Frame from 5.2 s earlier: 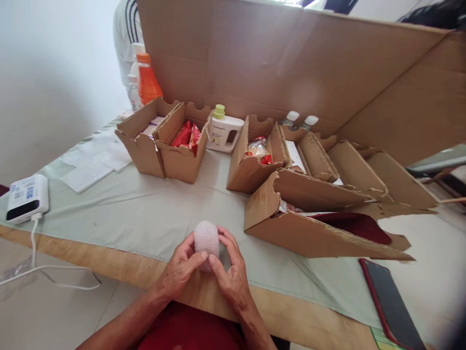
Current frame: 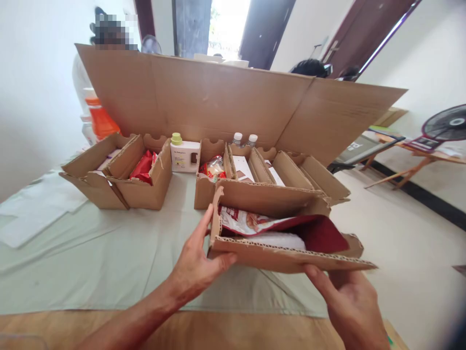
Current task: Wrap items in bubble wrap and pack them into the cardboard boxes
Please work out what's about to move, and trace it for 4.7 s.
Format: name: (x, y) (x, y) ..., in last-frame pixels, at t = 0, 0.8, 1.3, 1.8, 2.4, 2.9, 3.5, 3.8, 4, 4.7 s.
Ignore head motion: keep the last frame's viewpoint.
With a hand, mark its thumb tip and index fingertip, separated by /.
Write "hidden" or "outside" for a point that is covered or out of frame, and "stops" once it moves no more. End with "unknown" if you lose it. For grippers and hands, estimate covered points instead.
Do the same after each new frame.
bubble wrap roll: (277, 241) (261, 234) (195, 236) (173, 220) (181, 196) (188, 164) stops
cardboard box with white and maroon pouch: (280, 233) (260, 226) (180, 232) (145, 225) (166, 201) (172, 168) stops
cardboard box with red snack bags: (143, 175) (143, 175) (143, 175) (143, 175) (143, 175) (143, 175) (148, 173) (141, 191) (162, 224) (209, 220)
left hand: (226, 250)/(205, 206) (217, 249)/(198, 205) (154, 264)/(137, 235) (143, 302)/(118, 269) (178, 288)/(162, 252) (189, 228)/(189, 207) (153, 268)/(163, 260) (106, 271)/(116, 261) (88, 270)/(92, 253) (160, 254)/(150, 225)

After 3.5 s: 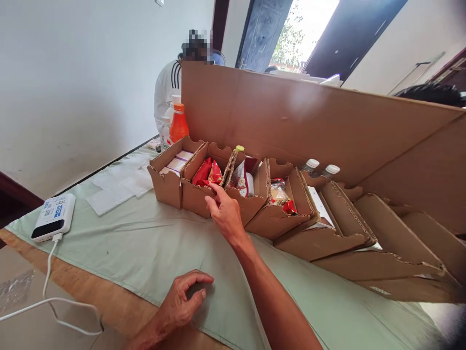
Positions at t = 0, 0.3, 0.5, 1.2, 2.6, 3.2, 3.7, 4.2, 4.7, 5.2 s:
cardboard box with red snack bags: (206, 181) (198, 200) (217, 245) (272, 260) (281, 251) stops
bubble wrap sheet: (137, 182) (137, 182) (137, 182) (137, 182) (133, 181) (134, 179) (189, 282) (208, 299) (223, 313) (239, 319)
left hand: (205, 289)/(213, 283) (164, 274)/(170, 265) (152, 267)/(154, 249) (218, 280)/(206, 239) (132, 184)/(126, 181) (132, 169)/(128, 167) (186, 309)/(198, 306) (193, 330)/(205, 317) (175, 312)/(189, 295) (188, 294)/(192, 279)
right hand: (209, 198)/(207, 186) (208, 227)/(197, 225) (255, 282)/(244, 276) (303, 317)/(302, 304) unknown

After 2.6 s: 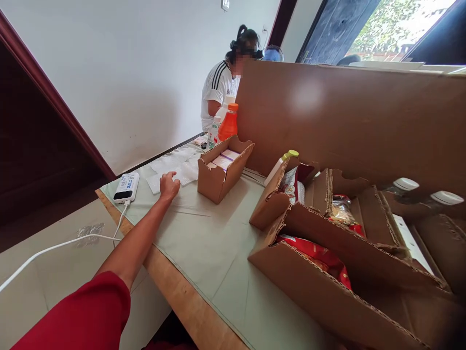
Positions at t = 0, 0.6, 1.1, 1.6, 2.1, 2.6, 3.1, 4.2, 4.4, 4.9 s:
bubble wrap sheet: (182, 172) (183, 171) (223, 275) (239, 299) (254, 319) (271, 333) (273, 326) (258, 326) (247, 335) (240, 342)
left hand: (180, 175)/(175, 171) (183, 161)/(180, 159) (217, 299)/(228, 301) (220, 322)/(233, 315) (205, 297)/(219, 288) (219, 286)/(223, 274) (249, 308)/(251, 297) (220, 287)/(220, 291) (216, 275)/(211, 274) (209, 294)/(211, 269)

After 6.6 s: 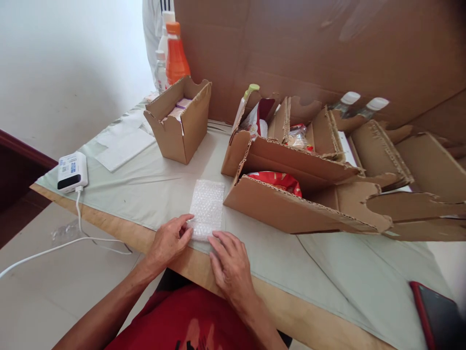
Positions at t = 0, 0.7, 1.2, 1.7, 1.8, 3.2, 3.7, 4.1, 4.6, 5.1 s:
bubble wrap sheet: (207, 210) (201, 218) (200, 225) (202, 225) (202, 226) (211, 249) hidden hidden hidden (321, 195)
left hand: (189, 228)/(194, 217) (184, 233)/(192, 226) (184, 245)/(195, 235) (191, 229)/(196, 216) (192, 235)/(196, 218) (208, 251)/(205, 242) (217, 257)/(225, 246) (214, 259)/(224, 251) (217, 257)/(227, 251) (213, 259)/(222, 246)
right hand: (217, 251)/(207, 238) (217, 241)/(210, 232) (212, 245)/(203, 238) (211, 243)/(205, 231) (213, 241)/(207, 231) (223, 252)/(220, 245) unknown

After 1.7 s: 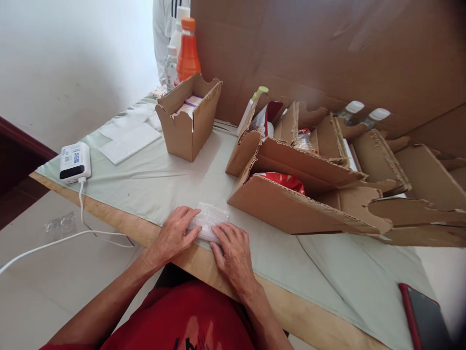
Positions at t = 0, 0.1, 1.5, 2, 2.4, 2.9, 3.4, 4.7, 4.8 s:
cardboard box with red snack bags: (300, 193) (300, 193) (300, 193) (300, 193) (300, 193) (300, 193) (300, 193) (402, 279) (335, 245)
bubble wrap sheet: (209, 223) (208, 223) (219, 245) hidden hidden hidden (328, 199) (465, 303) (397, 268)
left hand: (197, 226)/(202, 214) (197, 232)/(202, 215) (215, 248)/(211, 239) (223, 254)/(230, 244) (219, 256)/(229, 248) (222, 254)/(233, 248) (217, 256)/(226, 244) (294, 255)/(287, 207) (270, 242)/(261, 201)
right hand: (216, 240)/(211, 228) (219, 238)/(212, 229) (230, 249)/(226, 243) unknown

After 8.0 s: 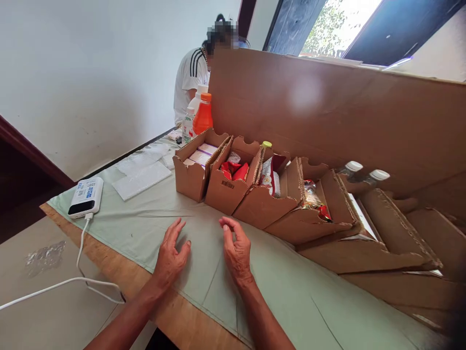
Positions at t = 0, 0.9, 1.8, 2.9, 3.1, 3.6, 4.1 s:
cardboard box with white and purple packs: (199, 163) (183, 184) (247, 250) (326, 266) (329, 262) hidden hidden
bubble wrap sheet: (142, 180) (142, 180) (142, 180) (142, 180) (142, 180) (147, 176) (172, 207)
left hand: (186, 239)/(186, 221) (146, 228)/(138, 215) (194, 248)/(195, 229) (259, 268)/(255, 229) (253, 266)/(254, 230) (148, 185)/(144, 180) (162, 208)/(164, 211)
right hand: (226, 224)/(221, 218) (184, 211)/(179, 216) (282, 307)/(287, 277) (326, 304)/(333, 298) (319, 299)/(327, 299) unknown

